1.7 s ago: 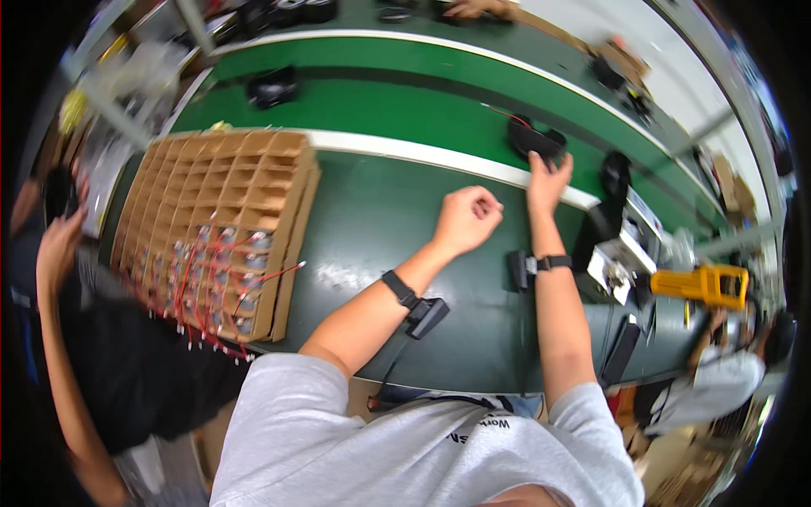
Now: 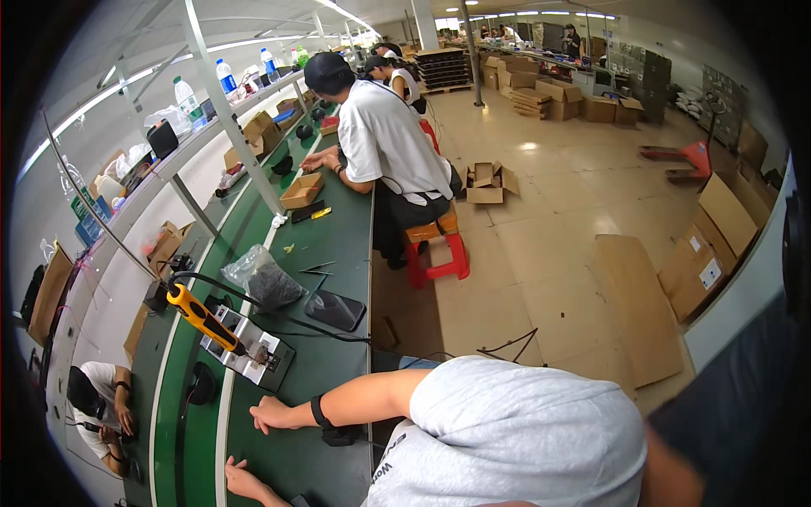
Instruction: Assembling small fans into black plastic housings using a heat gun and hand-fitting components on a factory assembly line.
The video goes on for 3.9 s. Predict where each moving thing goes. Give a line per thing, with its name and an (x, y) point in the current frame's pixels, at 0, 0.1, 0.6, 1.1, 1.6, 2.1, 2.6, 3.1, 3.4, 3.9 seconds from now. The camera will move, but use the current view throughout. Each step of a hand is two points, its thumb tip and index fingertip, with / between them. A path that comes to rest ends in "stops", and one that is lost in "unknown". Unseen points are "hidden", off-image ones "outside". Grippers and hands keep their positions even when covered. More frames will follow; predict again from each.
left hand: (225, 460)/(230, 453) (223, 461)/(225, 453) (239, 467)/(238, 468) (227, 466)/(234, 467) (234, 474)/(235, 467) (274, 480)/(255, 476) (374, 489)/(372, 491) (435, 457)/(457, 462) (407, 451)/(427, 458) (427, 334)/(431, 334)
right hand: (252, 407)/(262, 425) (253, 406)/(254, 419) (268, 410)/(267, 414) (312, 412)/(296, 420) (561, 191)/(556, 197) (420, 363)/(429, 349) (405, 316)/(401, 318) (464, 296)/(475, 310) (486, 303)/(504, 316) (583, 297)/(581, 308)

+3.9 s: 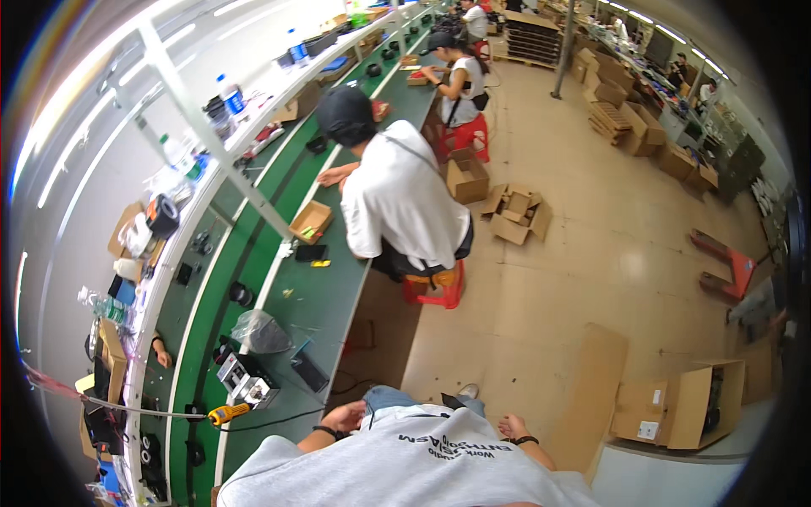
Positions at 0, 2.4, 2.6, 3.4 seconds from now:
left hand: (366, 406)/(369, 407) (529, 115)/(528, 119) (518, 113)/(519, 117) (488, 84)/(490, 86)
right hand: (504, 414)/(501, 416) (639, 115)/(640, 119) (581, 133)/(581, 136) (526, 55)/(527, 60)

